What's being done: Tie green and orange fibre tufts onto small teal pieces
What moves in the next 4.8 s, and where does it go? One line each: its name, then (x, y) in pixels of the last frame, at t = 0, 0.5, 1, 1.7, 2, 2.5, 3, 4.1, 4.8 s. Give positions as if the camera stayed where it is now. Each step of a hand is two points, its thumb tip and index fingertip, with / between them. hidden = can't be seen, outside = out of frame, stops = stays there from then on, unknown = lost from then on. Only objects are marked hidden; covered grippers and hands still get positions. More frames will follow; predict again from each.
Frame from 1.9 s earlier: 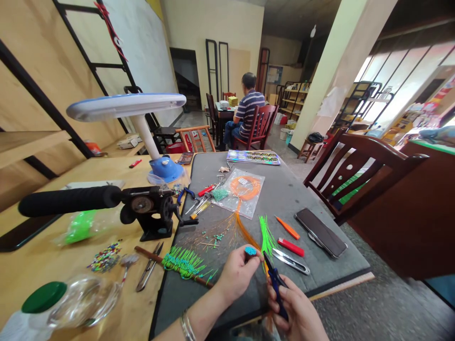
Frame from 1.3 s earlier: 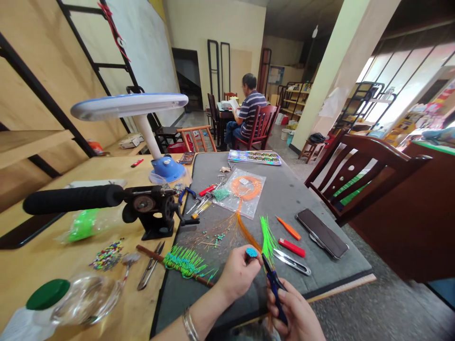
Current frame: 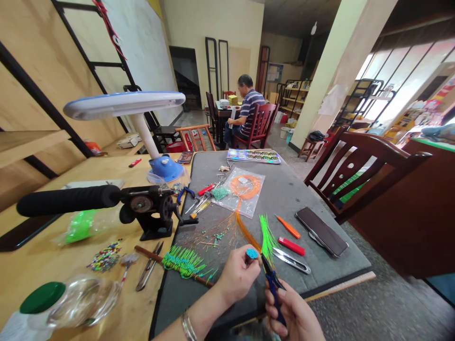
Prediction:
small teal-tipped bundle: (251, 255) (251, 253) (251, 253) (251, 252) (251, 253) (249, 252) (248, 251) (250, 251) (243, 247)
blue-handled pliers: (273, 283) (278, 283) (275, 279) (278, 282) (275, 281) (277, 283) (276, 281) (279, 285) (317, 261)
left hand: (258, 264)/(260, 266) (260, 259)/(260, 262) (261, 258)/(259, 264) (259, 258)/(259, 263) (257, 257)/(255, 262) (258, 259)/(259, 260) (257, 258)/(259, 258) (260, 258)/(259, 261) (258, 254)/(251, 258)
right hand: (277, 288)/(269, 285) (279, 287)/(273, 285) (275, 291)/(272, 280) (274, 291)/(271, 281) (272, 294)/(269, 280) (273, 292)/(270, 281) (274, 286)/(270, 284) (278, 288)/(276, 288) (313, 262)/(318, 253)

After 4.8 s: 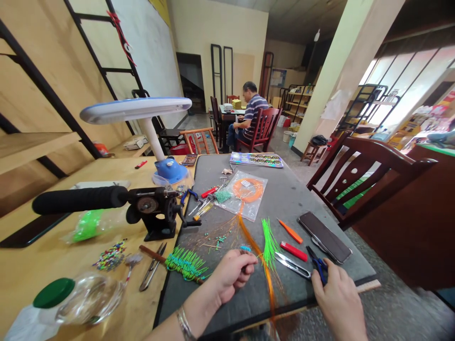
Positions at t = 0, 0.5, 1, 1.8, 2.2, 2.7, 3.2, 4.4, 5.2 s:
small teal-tipped bundle: (245, 250) (240, 242) (239, 240) (242, 244) (240, 245) (238, 244) (235, 242) (242, 254) (242, 253)
blue-handled pliers: (319, 266) (316, 255) stops
silver thread snips: (293, 266) (289, 262) (285, 257) (253, 249) (259, 246) (275, 252) (287, 258) stops
red lighter: (294, 251) (294, 251) (294, 251) (294, 251) (294, 251) (294, 251) (290, 241) (263, 257) (263, 257)
left hand: (261, 258)/(253, 262) (256, 249)/(252, 254) (255, 245)/(250, 249) (255, 252)/(254, 255) (254, 252)/(254, 257) (252, 250)/(251, 256) (246, 242)/(245, 250) (248, 251)/(252, 253) (247, 250)/(251, 253)
right hand: (316, 268)/(321, 260) (297, 267)/(293, 262) (285, 264)/(285, 265) (256, 259)/(257, 266) (263, 254)/(263, 265) (280, 266)/(283, 262) (290, 246)/(287, 246) (264, 242)/(259, 270) (262, 241)/(258, 269)

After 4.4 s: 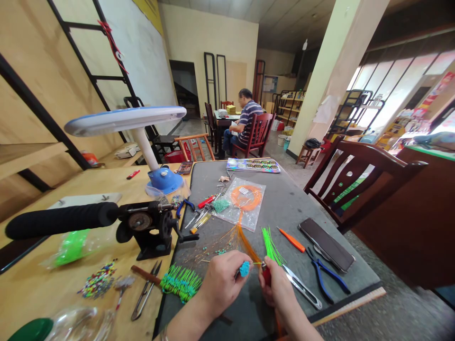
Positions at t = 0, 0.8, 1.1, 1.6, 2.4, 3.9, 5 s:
small teal-tipped bundle: (244, 270) (244, 269) (240, 266) (235, 264) (240, 261) (242, 265) (229, 280)
red lighter: (265, 271) (265, 271) (280, 273) (298, 263) (301, 266) stops
left hand: (249, 266)/(253, 268) (249, 266)/(253, 268) (249, 265)/(252, 269) (249, 265)/(247, 274) (255, 276)/(252, 266) (253, 271)/(254, 272) (235, 294)/(234, 297)
right hand: (265, 254)/(262, 285) (263, 253)/(261, 284) (278, 250)/(272, 279) (291, 258)/(295, 260) (261, 270)/(254, 270) (259, 272)/(256, 276) (253, 288)/(248, 290)

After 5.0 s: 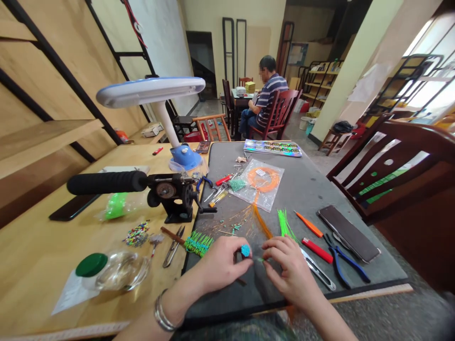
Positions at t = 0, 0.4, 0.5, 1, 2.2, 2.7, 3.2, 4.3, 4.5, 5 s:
small teal-tipped bundle: (245, 251) (230, 266) (230, 266) (234, 269) (224, 277) (267, 250) (255, 260) (245, 225) (247, 229) (255, 253)
left hand: (250, 263)/(249, 265) (225, 267)/(229, 273) (226, 267)/(230, 273) (232, 275)/(233, 277) (218, 278)/(225, 282) (262, 249)/(263, 252) (251, 265)/(252, 264) (262, 227)/(255, 234) (264, 230)/(257, 236) (261, 264)/(261, 265)
right hand: (267, 261)/(263, 262) (254, 275)/(251, 276) (253, 275)/(250, 276) (253, 262)/(248, 262) (256, 300)/(255, 304) (287, 276)/(279, 272) (281, 275)/(272, 271) (269, 233)/(264, 230) (266, 224)/(263, 223) (293, 229)/(290, 229)

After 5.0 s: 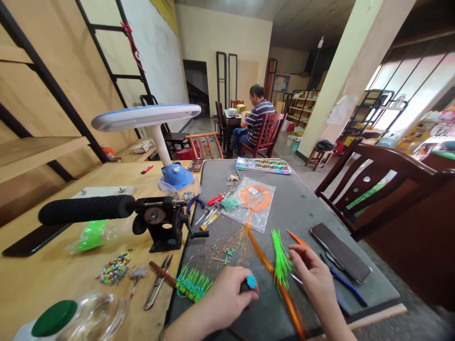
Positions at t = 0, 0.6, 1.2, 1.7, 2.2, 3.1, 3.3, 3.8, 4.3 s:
small teal-tipped bundle: (250, 282) (254, 266) (250, 258) (250, 258) (251, 262) (231, 244) (228, 243) (226, 239) (225, 237)
red lighter: (315, 276) (315, 276) (315, 276) (315, 276) (315, 276) (296, 253) (260, 267) (248, 259) (246, 259)
left hand: (257, 295)/(256, 297) (267, 276)/(265, 283) (269, 268)/(262, 275) (270, 266)/(263, 271) (272, 273)/(260, 277) (249, 244)/(246, 247) (245, 239)/(243, 245) (243, 235)/(239, 245) (242, 234)/(237, 243)
right hand: (287, 252)/(285, 252) (281, 258)/(283, 268) (284, 255)/(285, 265) (280, 253)/(276, 259) (263, 260)/(258, 267) (290, 253)/(284, 256) (262, 244)/(251, 264) (249, 242)/(245, 260) (247, 241)/(243, 259)

